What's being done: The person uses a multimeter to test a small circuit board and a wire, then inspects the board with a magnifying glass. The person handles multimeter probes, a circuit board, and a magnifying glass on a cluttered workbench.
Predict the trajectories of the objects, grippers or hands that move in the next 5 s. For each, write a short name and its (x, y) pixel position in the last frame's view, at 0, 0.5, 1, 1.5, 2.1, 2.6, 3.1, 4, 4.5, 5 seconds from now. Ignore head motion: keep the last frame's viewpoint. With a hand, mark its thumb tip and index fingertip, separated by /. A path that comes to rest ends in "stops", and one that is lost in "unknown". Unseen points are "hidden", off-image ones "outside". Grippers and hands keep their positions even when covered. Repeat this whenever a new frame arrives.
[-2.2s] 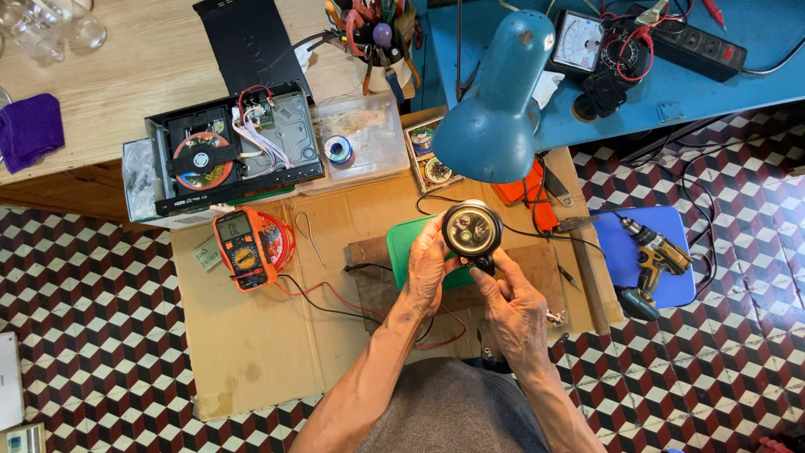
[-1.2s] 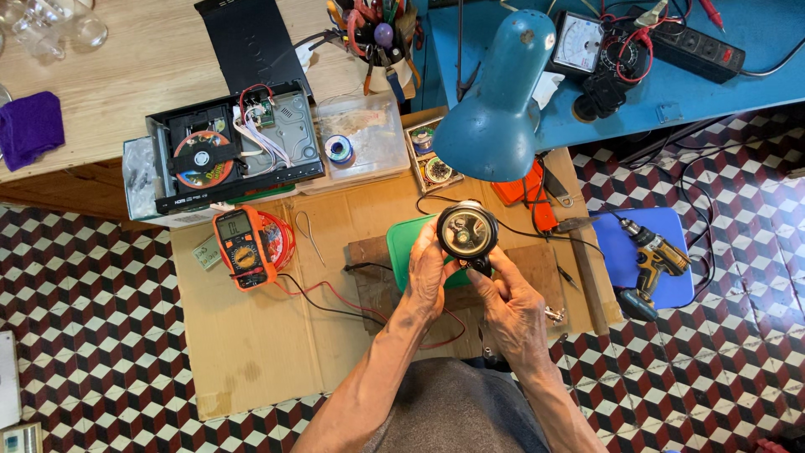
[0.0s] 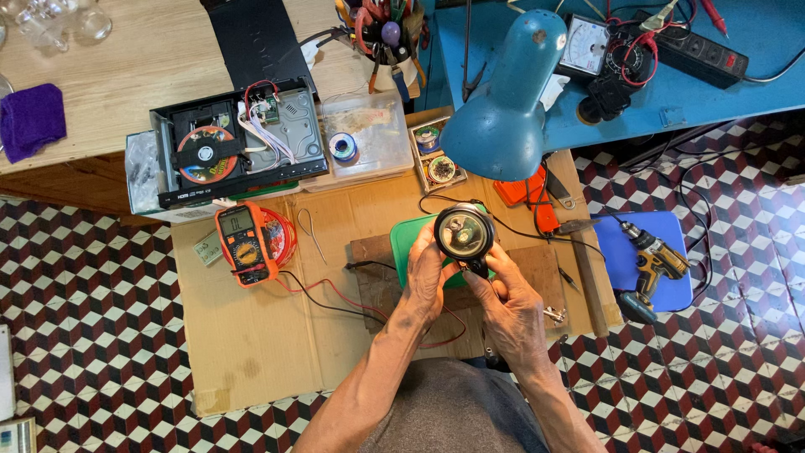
magnifying glass on a stand: (464, 233) (467, 236) (467, 237) (466, 239) (630, 213) (786, 37) outside outside outside outside
small circuit board: (462, 229) (464, 232) (465, 233) (464, 233) (444, 253) (446, 256) (442, 264) (446, 264) (457, 263) (462, 254)
left hand: (442, 228)/(450, 217) (445, 229)/(454, 217) (448, 229)/(455, 217) (449, 229)/(453, 220) (440, 239)/(439, 230) (443, 242)/(437, 233) (440, 250)/(429, 240) (441, 257)/(423, 248) (450, 252)/(444, 243) (519, 213)/(512, 204)
right hand: (469, 279)/(484, 240) (471, 281)/(477, 253) (471, 283)/(477, 255) (471, 283)/(477, 257) (595, 256)/(604, 255) (700, 105)/(704, 113) outside outside outside outside

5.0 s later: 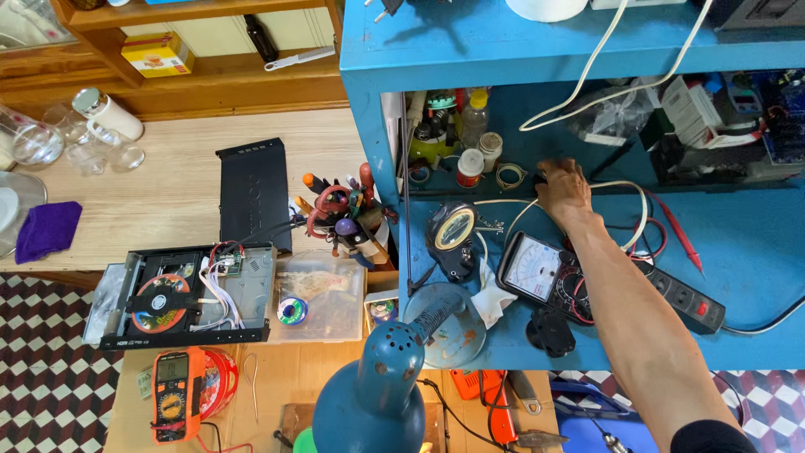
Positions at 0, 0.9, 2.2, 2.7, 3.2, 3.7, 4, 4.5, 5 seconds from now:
small black loupe lens: (542, 181) outside outside outside outside (336, 330) (348, 300) stops
left hand: (431, 433)/(427, 420) outside outside outside outside (342, 339)/(328, 326) (335, 309)/(352, 309) (363, 312)/(343, 292) (336, 329)/(315, 306)
right hand: (538, 187)/(540, 163) outside outside outside (371, 450)/outside outside outside outside outside

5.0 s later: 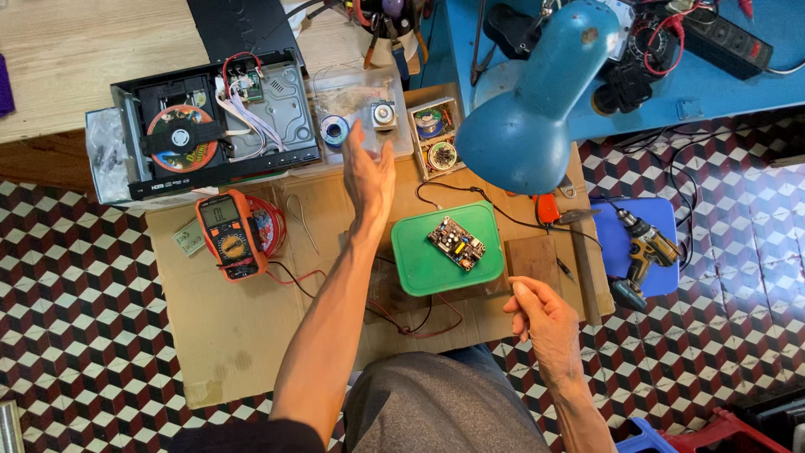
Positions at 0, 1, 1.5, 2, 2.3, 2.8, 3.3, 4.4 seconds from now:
small circuit board: (457, 243) (468, 251) (516, 210) (510, 208) (507, 207) stops
left hand: (390, 147)/(358, 125) (482, 267)/(446, 235) (518, 224)/(489, 196) (486, 196)/(481, 192) (489, 199)/(483, 196) (484, 197)/(483, 193) (488, 199)/(488, 198) (487, 207)/(485, 205)
right hand: (522, 290)/(510, 282) (505, 252)/(493, 246) (540, 206)/(522, 193) (529, 197)/(510, 195) (528, 199)/(510, 194) (530, 201)/(513, 191) (529, 211)/(511, 198) (525, 226)/(512, 205)

